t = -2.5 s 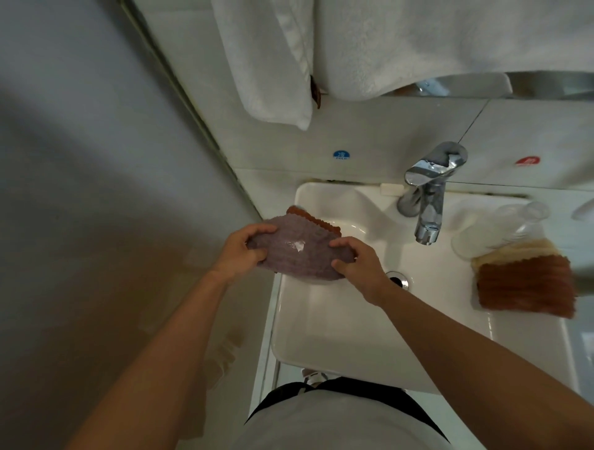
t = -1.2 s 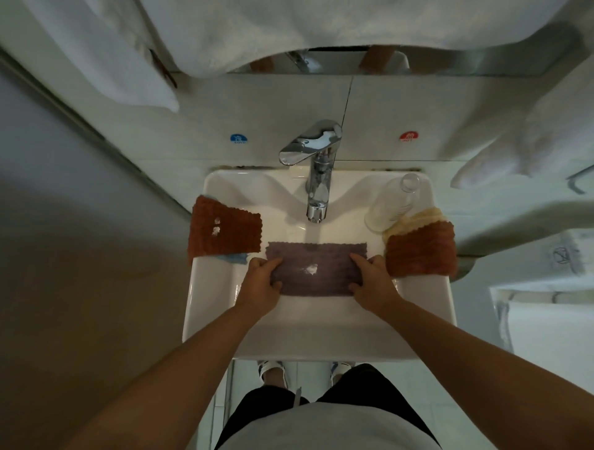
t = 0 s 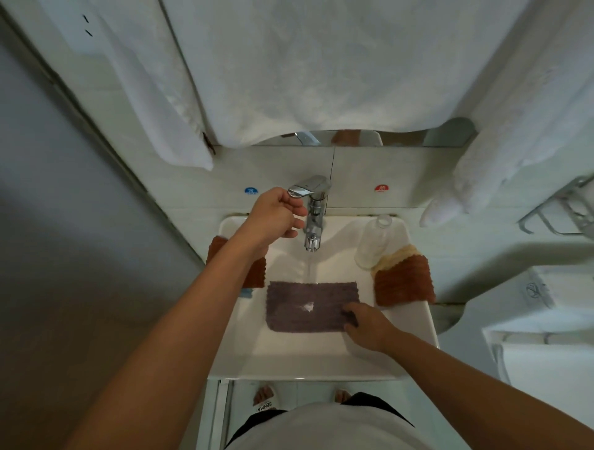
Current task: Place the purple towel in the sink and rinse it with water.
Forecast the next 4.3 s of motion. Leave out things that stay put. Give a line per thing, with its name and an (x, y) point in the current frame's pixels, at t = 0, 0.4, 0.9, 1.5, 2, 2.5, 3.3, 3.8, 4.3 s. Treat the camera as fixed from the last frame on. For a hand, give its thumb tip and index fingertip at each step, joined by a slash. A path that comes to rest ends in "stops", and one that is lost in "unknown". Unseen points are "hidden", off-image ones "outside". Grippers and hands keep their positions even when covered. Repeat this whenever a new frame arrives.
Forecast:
purple towel: (312, 307) (312, 307) (312, 306) (303, 324) (328, 321) (294, 320) (285, 323) (320, 316) (315, 315)
left hand: (284, 225)/(299, 207) (288, 224)/(299, 206) (276, 288)/(279, 284) (282, 336)/(278, 310) (306, 338)/(297, 306) (274, 338)/(267, 294) (262, 338)/(255, 298) (296, 337)/(291, 290) (286, 335)/(283, 289)
right hand: (348, 325)/(344, 315) (346, 322)/(342, 312) (342, 318)/(338, 311) (325, 340)/(323, 305) (352, 340)/(356, 297) (322, 339)/(322, 295) (308, 339)/(312, 292) (342, 337)/(349, 289) (337, 333)/(344, 288)

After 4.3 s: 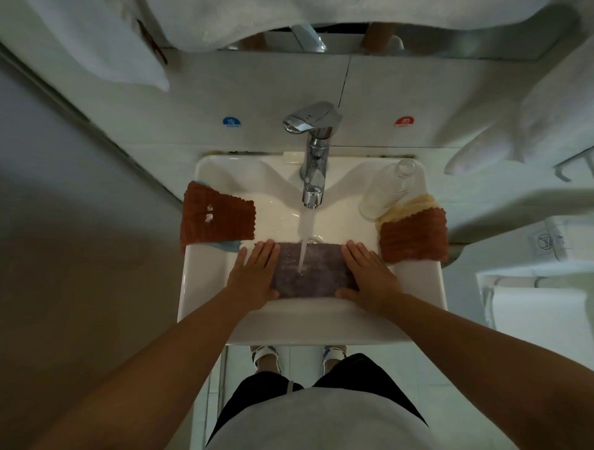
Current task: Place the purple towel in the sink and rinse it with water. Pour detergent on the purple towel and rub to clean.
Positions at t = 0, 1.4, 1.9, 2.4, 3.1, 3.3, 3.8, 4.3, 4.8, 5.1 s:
purple towel: (312, 270) (313, 277) (307, 275) (307, 274) (308, 275) (307, 275) (301, 279) (297, 280) (302, 279) (303, 279)
clear plastic detergent bottle: (386, 190) (386, 190) (387, 191) (382, 193) (338, 238) (338, 238) (338, 237) (340, 238) (346, 237) (348, 236)
left hand: (280, 291)/(276, 241) (279, 268)/(279, 234) (272, 289)/(280, 262) (272, 290)/(279, 262) (273, 289)/(279, 262) (273, 289)/(279, 261) (271, 292)/(279, 264) stops
right hand: (334, 288)/(345, 241) (374, 231)/(399, 211) (404, 202)/(394, 204) (386, 179)/(369, 199) (347, 239)/(335, 220) (344, 274)/(333, 221) (336, 242)/(335, 219) (322, 244)/(332, 222) (326, 243)/(337, 223) (328, 244)/(338, 222)

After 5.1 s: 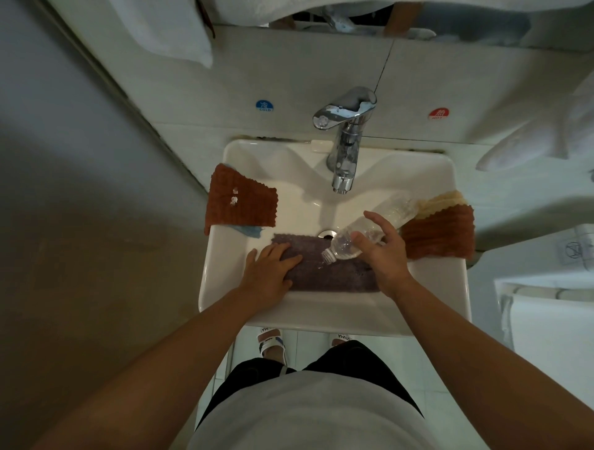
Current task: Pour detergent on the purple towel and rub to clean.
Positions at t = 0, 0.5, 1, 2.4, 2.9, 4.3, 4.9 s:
purple towel: (322, 268) (323, 269) (322, 268) (343, 268) (343, 268) (324, 266) (332, 242)
clear plastic detergent bottle: (371, 227) (372, 226) (371, 227) (367, 214) (376, 208) (407, 185) (407, 185)
left hand: (291, 281)/(300, 252) (291, 281)/(300, 252) (292, 281)/(301, 252) (356, 231)/(349, 214) (369, 221)/(363, 201) (294, 268)/(287, 256) (312, 242)/(307, 244)
right hand: (351, 233)/(362, 213) (353, 233)/(363, 212) (353, 235)/(363, 214) (379, 214)/(377, 189) (372, 223)/(390, 186) (349, 277)/(353, 255) (351, 248)/(359, 240)

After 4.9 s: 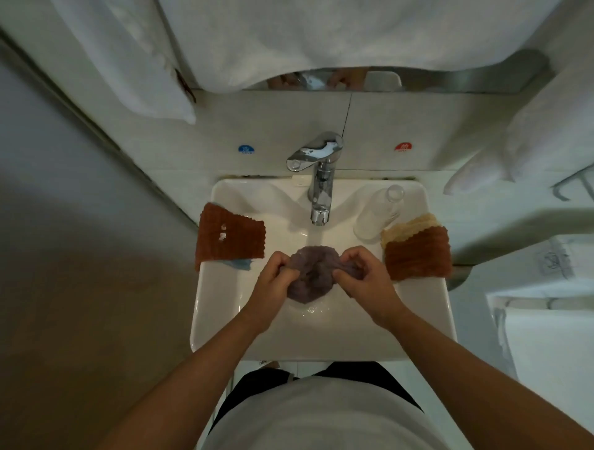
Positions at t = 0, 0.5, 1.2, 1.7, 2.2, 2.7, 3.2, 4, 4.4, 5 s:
purple towel: (315, 272) (328, 271) (332, 273) (324, 260) (324, 265) (322, 259) (329, 266) (322, 271) (325, 269) (328, 259)
left hand: (297, 272)/(292, 275) (310, 241)/(319, 248) (316, 244)/(325, 258) (304, 228)/(308, 230) (308, 234)/(317, 247) (305, 230)/(316, 239) (314, 240)/(322, 249) (315, 241)/(315, 252) (315, 240)/(318, 237) (317, 235)/(318, 235)
right hand: (335, 275)/(342, 267) (329, 254)/(326, 256) (338, 228)/(333, 234) (321, 240)/(330, 234) (333, 230)/(327, 239) (331, 234)/(324, 244) (335, 231)/(330, 239) (326, 233)/(320, 244) (330, 230)/(323, 239) (333, 231)/(333, 223)

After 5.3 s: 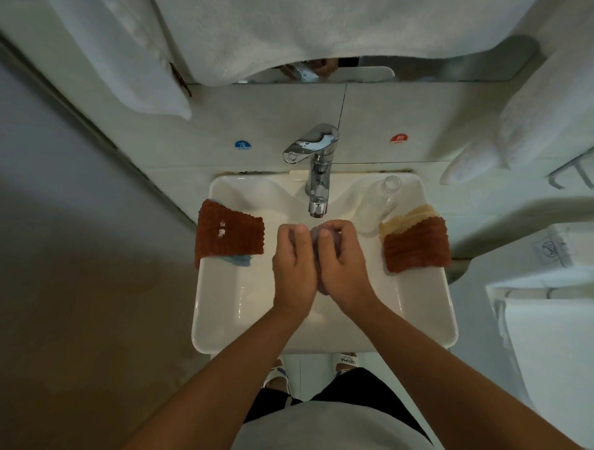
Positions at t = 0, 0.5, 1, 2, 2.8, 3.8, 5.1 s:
purple towel: (318, 258) (328, 253) (329, 255) (318, 254) (310, 246) (308, 250) (322, 244)
left hand: (301, 224)/(311, 237) (310, 228)/(320, 238) (313, 227)/(322, 235) (305, 223)/(315, 229) (298, 225)/(303, 235) (298, 219)/(304, 226) (288, 235)/(295, 234)
right hand: (322, 231)/(319, 230) (335, 216)/(330, 225) (336, 221)/(331, 231) (325, 232)/(321, 242) (311, 230)/(309, 240) (314, 225)/(310, 239) (344, 220)/(339, 210)

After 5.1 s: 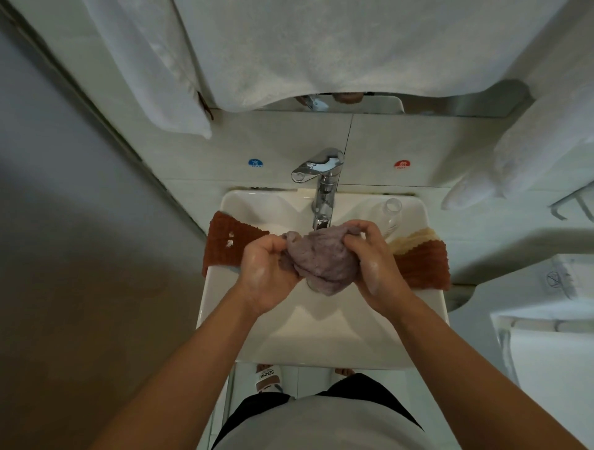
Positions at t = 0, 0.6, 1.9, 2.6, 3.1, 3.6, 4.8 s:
purple towel: (323, 259) (327, 253) (308, 268) (326, 274) (329, 279) (317, 283) (316, 271)
left hand: (292, 248)/(298, 248) (314, 227)/(322, 230) (300, 241)/(306, 245) (306, 239)/(315, 242) (314, 247)/(320, 250) (305, 248)/(309, 253) (316, 240)/(311, 241)
right hand: (345, 237)/(341, 228) (333, 223)/(341, 215) (315, 242)/(312, 256) (335, 235)/(324, 254) (332, 237)/(325, 253) (323, 249)/(315, 266) (329, 251)/(316, 244)

